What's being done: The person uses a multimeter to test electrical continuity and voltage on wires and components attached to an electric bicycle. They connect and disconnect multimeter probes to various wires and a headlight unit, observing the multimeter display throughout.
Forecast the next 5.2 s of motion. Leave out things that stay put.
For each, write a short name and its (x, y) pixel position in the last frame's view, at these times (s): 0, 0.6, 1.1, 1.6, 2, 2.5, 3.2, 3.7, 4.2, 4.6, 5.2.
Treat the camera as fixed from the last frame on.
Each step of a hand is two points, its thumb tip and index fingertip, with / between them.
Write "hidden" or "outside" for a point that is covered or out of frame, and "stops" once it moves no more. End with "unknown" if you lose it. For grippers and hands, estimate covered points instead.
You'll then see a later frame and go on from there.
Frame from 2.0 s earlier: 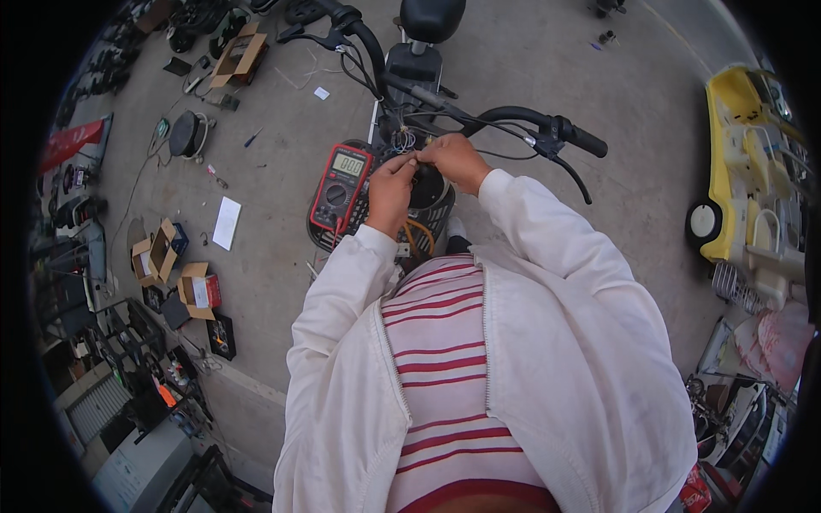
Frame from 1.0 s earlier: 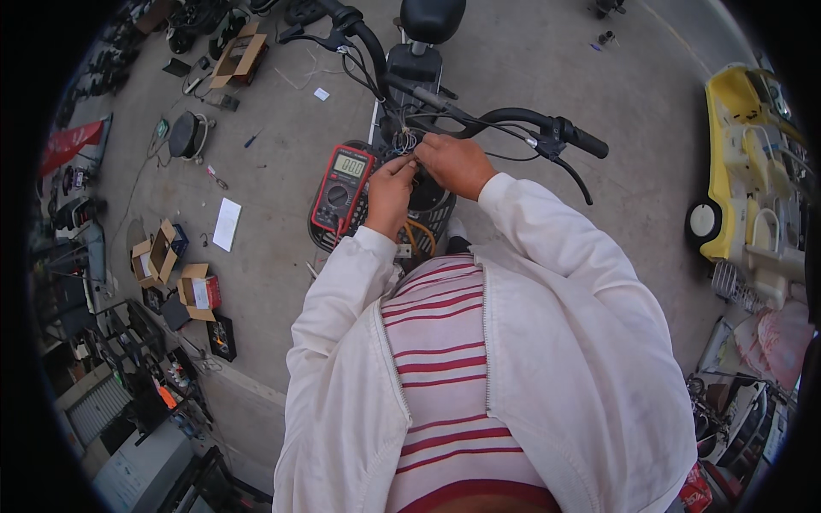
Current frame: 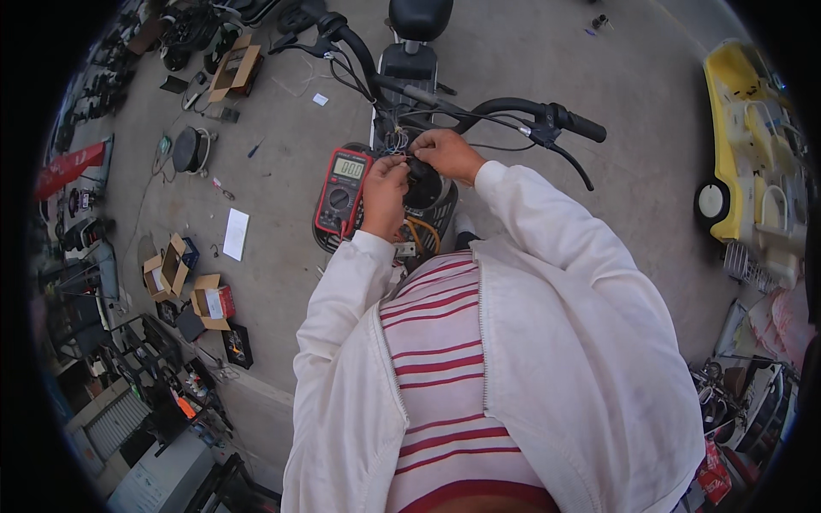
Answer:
left hand: (404, 164)/(405, 157) (398, 155)/(401, 162) (391, 153)/(404, 157) (390, 152)/(407, 155) (399, 154)/(409, 157) (408, 164)/(405, 157) (409, 165)/(409, 154) (408, 165)/(407, 155) (408, 159)/(407, 154) stops
right hand: (416, 150)/(415, 151) (407, 150)/(406, 150) (405, 157)/(411, 151) (418, 175)/(421, 163) (422, 160)/(421, 155) (415, 149)/(413, 148) (414, 146)/(414, 147) (409, 153)/(419, 156) (420, 153)/(421, 158) (425, 152)/(423, 156) (419, 157)/(427, 156)

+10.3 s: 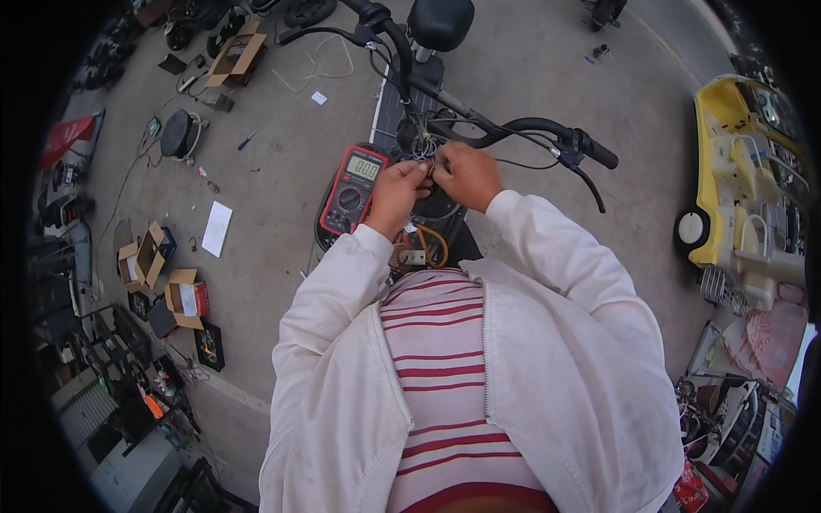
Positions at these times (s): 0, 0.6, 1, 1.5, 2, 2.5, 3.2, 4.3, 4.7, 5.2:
black headlight unit with clear lens: (435, 204) (435, 204) (435, 204) (435, 204) (435, 204) (433, 195) (439, 208) (419, 172) (415, 173) (410, 178)
left hand: (424, 165)/(432, 167) (428, 164)/(436, 163) (430, 165)/(435, 164) (426, 161)/(434, 163) (426, 161)/(434, 162) (422, 159)/(430, 161) (423, 156)/(431, 158) (394, 142)/(411, 144) (394, 136)/(412, 141) (395, 140)/(420, 144)
right hand: (441, 166)/(444, 164) (443, 173)/(448, 162) (443, 169)/(446, 162) (445, 163)/(447, 168) (445, 163)/(446, 160) (450, 195)/(450, 170) (459, 191)/(453, 200) (441, 239)/(451, 223) (440, 243)/(445, 232) (442, 241)/(442, 234)

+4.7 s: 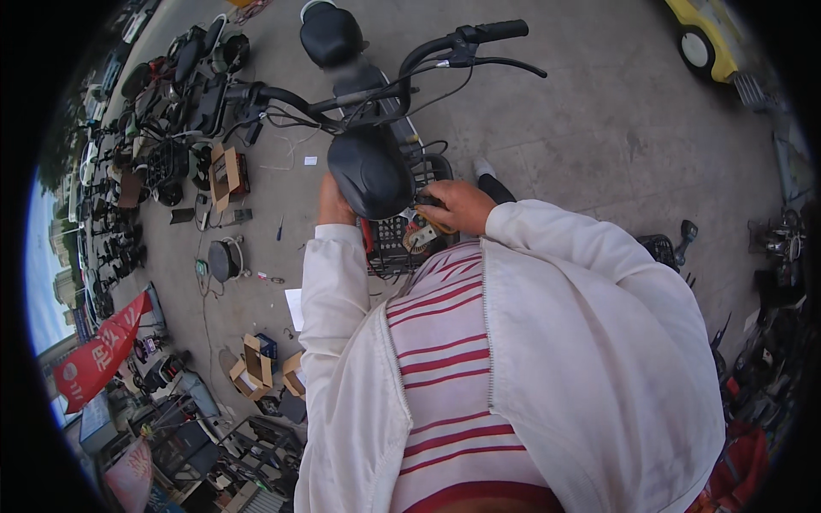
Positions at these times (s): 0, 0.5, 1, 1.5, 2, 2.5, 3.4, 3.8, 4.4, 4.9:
black headlight unit with clear lens: (371, 171) (368, 176) (366, 182) (366, 181) (373, 180) (374, 181) (400, 182) (411, 186) (420, 185) (404, 184)
left hand: (342, 155)/(361, 148) (340, 158)/(363, 146) (346, 164)/(363, 151) (344, 163)/(361, 148) (347, 157)/(365, 146) (349, 160)/(364, 146) (361, 160)/(372, 155) (362, 159)/(373, 156) (372, 163)/(382, 162) (373, 160)/(383, 159)
right hand: (424, 211)/(427, 199) (423, 209)/(425, 203) (420, 207)/(424, 204) (418, 200)/(432, 215) (419, 213)/(420, 211) (426, 203)/(425, 198) (437, 189)/(435, 177) (435, 174)/(430, 179) (424, 154)/(422, 158) (388, 157)/(386, 149)

